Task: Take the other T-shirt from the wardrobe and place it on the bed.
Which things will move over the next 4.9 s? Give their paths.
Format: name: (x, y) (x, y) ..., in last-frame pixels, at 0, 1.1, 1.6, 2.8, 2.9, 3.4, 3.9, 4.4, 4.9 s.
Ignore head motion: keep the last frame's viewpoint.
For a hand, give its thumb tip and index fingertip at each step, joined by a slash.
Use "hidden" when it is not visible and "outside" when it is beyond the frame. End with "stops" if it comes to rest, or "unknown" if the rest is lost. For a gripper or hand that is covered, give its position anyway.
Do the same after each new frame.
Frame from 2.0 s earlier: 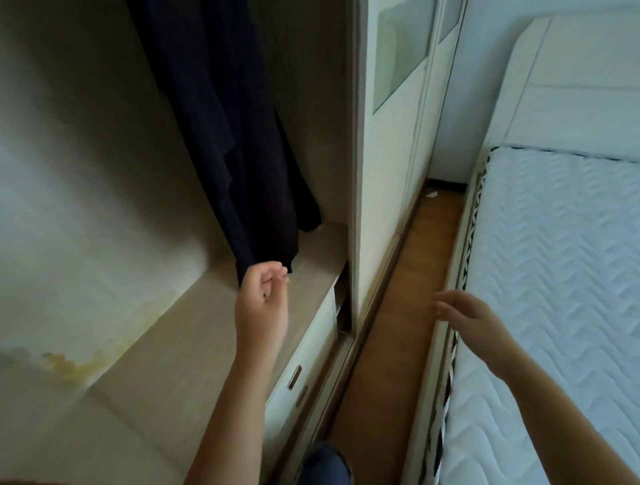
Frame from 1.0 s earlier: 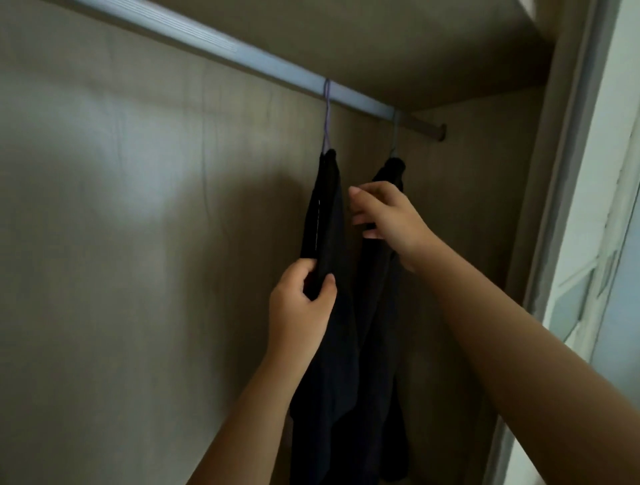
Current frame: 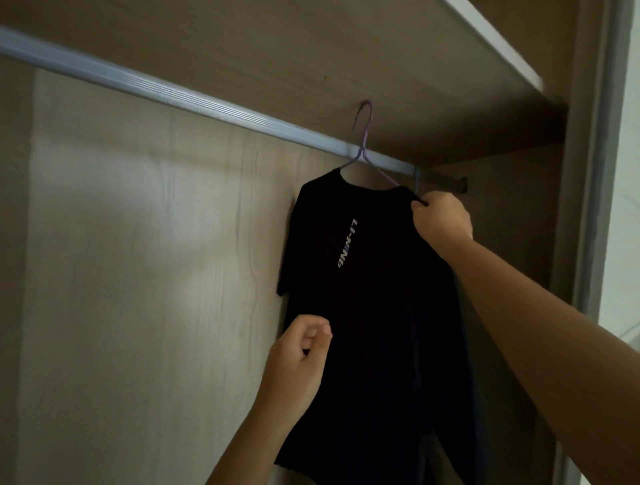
black T-shirt on purple hanger: (372, 325) outside hidden hidden hidden hidden hidden hidden hidden
left hand: (329, 324)/(338, 325) outside unknown

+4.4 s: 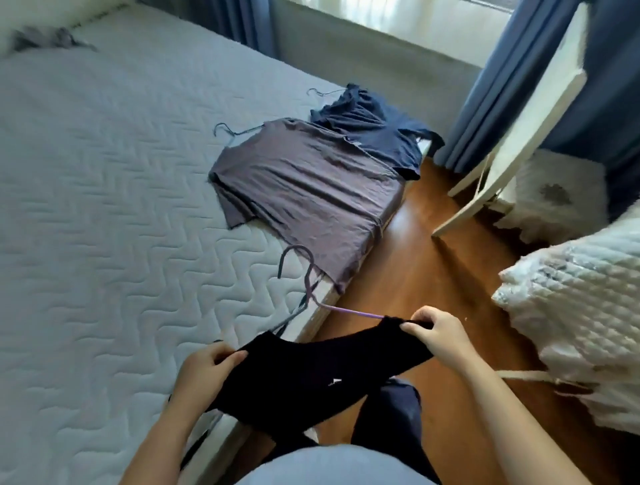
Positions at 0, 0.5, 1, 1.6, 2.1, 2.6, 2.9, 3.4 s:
black T-shirt on purple hanger: (310, 382) (302, 322) (258, 335) (202, 279) (184, 245) (190, 264) (187, 260) (200, 274)
left hand: (244, 354)/(242, 364) (254, 334)/(259, 342) (146, 350)/(151, 368) (49, 239)/(51, 258) (62, 215)/(66, 222) (94, 241)/(93, 247) (94, 235)/(91, 244) (140, 277)/(126, 277)
right hand: (400, 326)/(410, 328) (353, 231)/(361, 227) (271, 224)/(275, 218) (175, 161)/(194, 158) (167, 152)/(175, 151) (174, 179)/(185, 180) (174, 181)/(185, 178) (206, 214)/(216, 212)

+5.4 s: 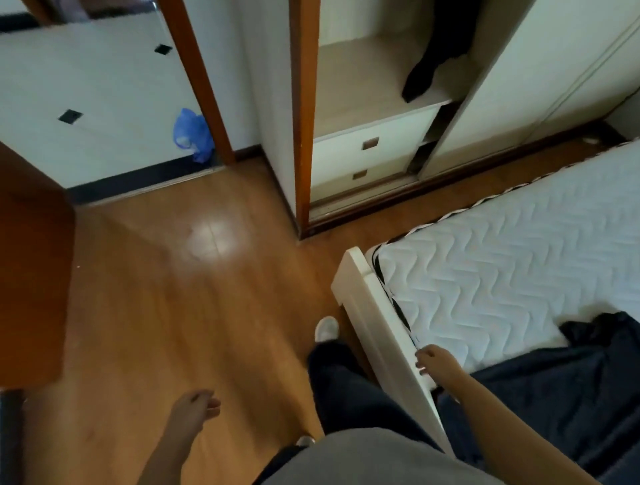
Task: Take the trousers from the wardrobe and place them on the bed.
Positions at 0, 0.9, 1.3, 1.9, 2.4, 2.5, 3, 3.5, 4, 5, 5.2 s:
black trousers on blue hanger: (448, 35) (448, 35) (448, 35) (448, 35) outside outside outside outside outside (438, 108) (448, 140)
left hand: (211, 391)/(216, 399) (335, 92)/(343, 94) (390, 44)/(398, 48) outside outside outside outside outside outside outside outside
right hand: (421, 360)/(416, 363) (445, 175)/(442, 181) (462, 122)/(457, 125) outside outside outside outside outside outside outside outside

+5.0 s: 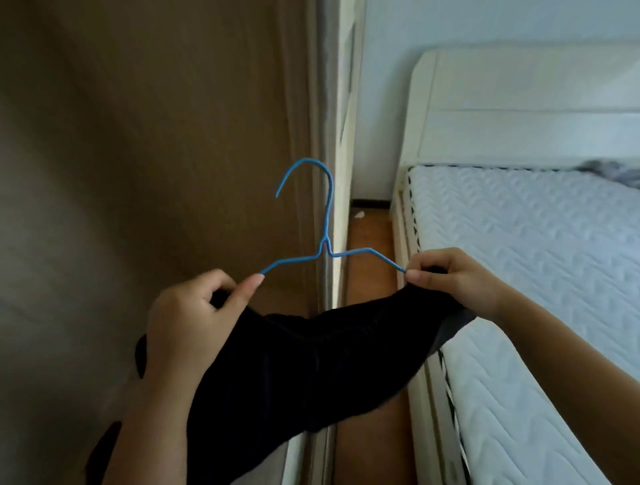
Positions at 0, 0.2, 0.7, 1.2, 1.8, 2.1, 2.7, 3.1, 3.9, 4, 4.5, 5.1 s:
black trousers on blue hanger: (295, 375) (364, 393) outside hidden hidden hidden hidden hidden outside outside outside outside
left hand: (262, 274)/(234, 294) (374, 308)/(337, 323) outside unknown
right hand: (402, 276)/(408, 288) (504, 331)/(508, 346) outside unknown

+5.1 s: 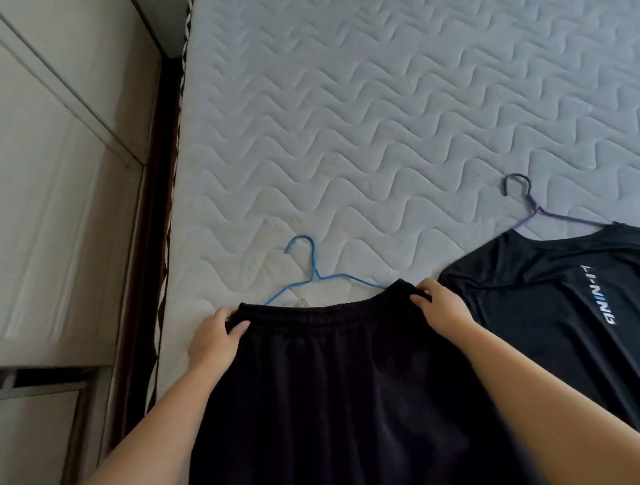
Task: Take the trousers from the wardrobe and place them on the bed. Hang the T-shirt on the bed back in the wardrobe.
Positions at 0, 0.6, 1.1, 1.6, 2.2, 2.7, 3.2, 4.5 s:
black trousers on blue hanger: (335, 415) (339, 437) (368, 482) stops
left hand: (244, 318)/(236, 313) (247, 334)/(223, 317) outside outside unknown
right hand: (412, 292)/(414, 287) (415, 311)/(435, 297) outside outside unknown

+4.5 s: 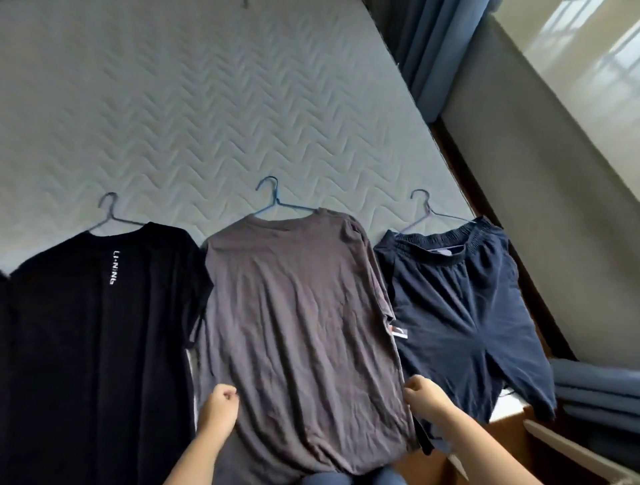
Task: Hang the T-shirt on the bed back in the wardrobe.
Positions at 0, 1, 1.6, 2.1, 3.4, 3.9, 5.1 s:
grey T-shirt on blue hanger: (300, 340) (298, 291) (296, 288) (297, 335) outside outside outside
left hand: (231, 398)/(236, 395) (214, 234)/(210, 233) (211, 234)/(210, 242) (197, 296)/(200, 300) outside unknown
right hand: (405, 393)/(402, 395) (344, 217)/(351, 215) (348, 217)/(348, 214) (372, 256)/(371, 253) outside outside outside

